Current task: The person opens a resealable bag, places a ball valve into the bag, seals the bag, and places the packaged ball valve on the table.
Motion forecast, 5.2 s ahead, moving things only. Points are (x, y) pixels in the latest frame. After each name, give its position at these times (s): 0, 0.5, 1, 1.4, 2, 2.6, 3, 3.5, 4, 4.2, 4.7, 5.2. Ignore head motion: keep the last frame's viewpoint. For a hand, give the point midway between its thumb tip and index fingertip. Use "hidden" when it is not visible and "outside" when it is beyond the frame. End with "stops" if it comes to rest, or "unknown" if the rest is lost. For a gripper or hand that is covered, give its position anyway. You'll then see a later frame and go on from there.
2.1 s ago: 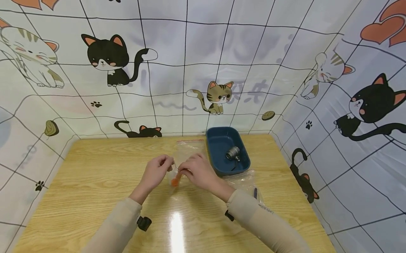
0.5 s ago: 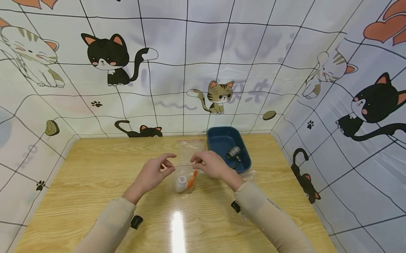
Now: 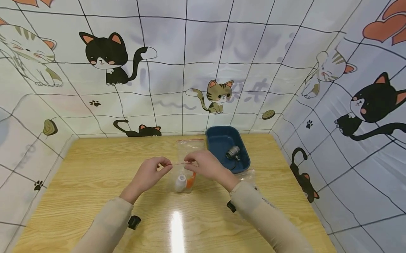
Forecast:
clear zip bag with white and orange ball valve: (185, 179) (182, 182) (178, 179) (177, 178) stops
right hand: (187, 165) (177, 168) (177, 167) (180, 166) (179, 164) (180, 163) (182, 163) (184, 162) (185, 162) stops

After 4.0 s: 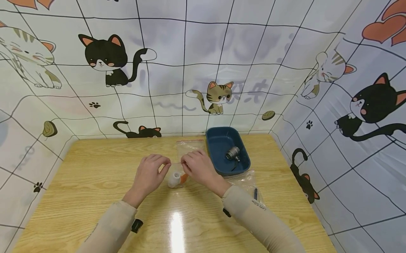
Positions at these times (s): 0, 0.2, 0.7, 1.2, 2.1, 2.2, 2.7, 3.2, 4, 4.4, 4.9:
right hand: (185, 163) (185, 163) (187, 163) (188, 164) (192, 164) (193, 164) (195, 164) (196, 163) (173, 166) (175, 166) (181, 166)

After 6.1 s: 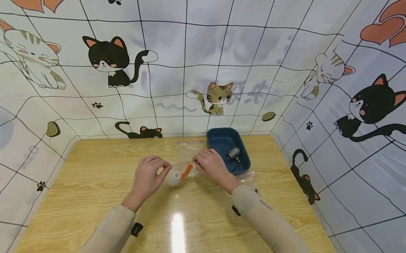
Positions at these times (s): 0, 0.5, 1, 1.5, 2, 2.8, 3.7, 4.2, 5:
clear zip bag with white and orange ball valve: (179, 175) (181, 175) (176, 174) (179, 183) (195, 194) (211, 209) stops
empty clear zip bag: (190, 152) (190, 152) (190, 152) (190, 152) (190, 152) (190, 152) (190, 152) (188, 158) (182, 161)
left hand: (173, 168) (175, 167) (172, 165) (167, 166) (167, 168) (168, 172) (167, 177) (165, 176) (164, 176)
right hand: (196, 161) (198, 161) (188, 171) (189, 170) (203, 180) (224, 196) (198, 172) (192, 166) (179, 173)

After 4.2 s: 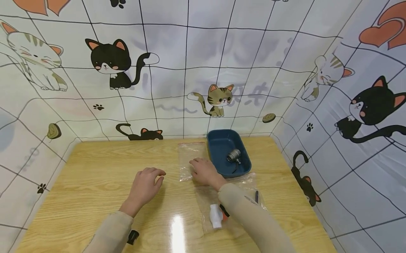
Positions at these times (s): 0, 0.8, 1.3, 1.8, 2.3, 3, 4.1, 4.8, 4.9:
empty clear zip bag: (192, 159) (185, 163) (178, 175) (178, 188) (177, 191) (176, 191) (173, 190) (171, 187) (171, 187)
left hand: (166, 177) (165, 177) (164, 178) (164, 179) (166, 179) (169, 164) (178, 165) (178, 169) (178, 169)
right hand: (193, 168) (180, 175) (181, 164) (186, 167) (186, 169) (185, 169) (183, 170) (181, 173) (180, 173)

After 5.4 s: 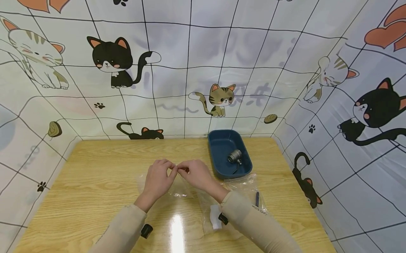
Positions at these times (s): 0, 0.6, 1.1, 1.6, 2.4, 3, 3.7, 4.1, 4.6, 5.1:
right hand: (178, 170) (181, 172) (180, 174) (178, 174) (182, 173) (180, 171) (181, 170) (184, 171) (188, 172) (195, 173)

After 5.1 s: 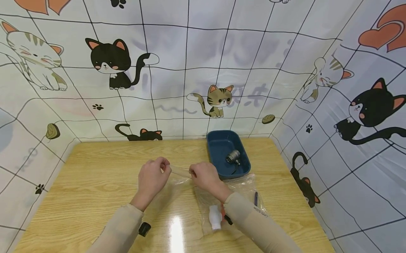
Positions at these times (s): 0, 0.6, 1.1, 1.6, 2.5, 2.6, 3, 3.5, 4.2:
left hand: (170, 167) (174, 163) (181, 171) (178, 173) (176, 175) stops
right hand: (193, 173) (185, 172) (185, 169) (185, 166) (194, 172) (192, 172) (210, 158) (232, 156) (224, 156)

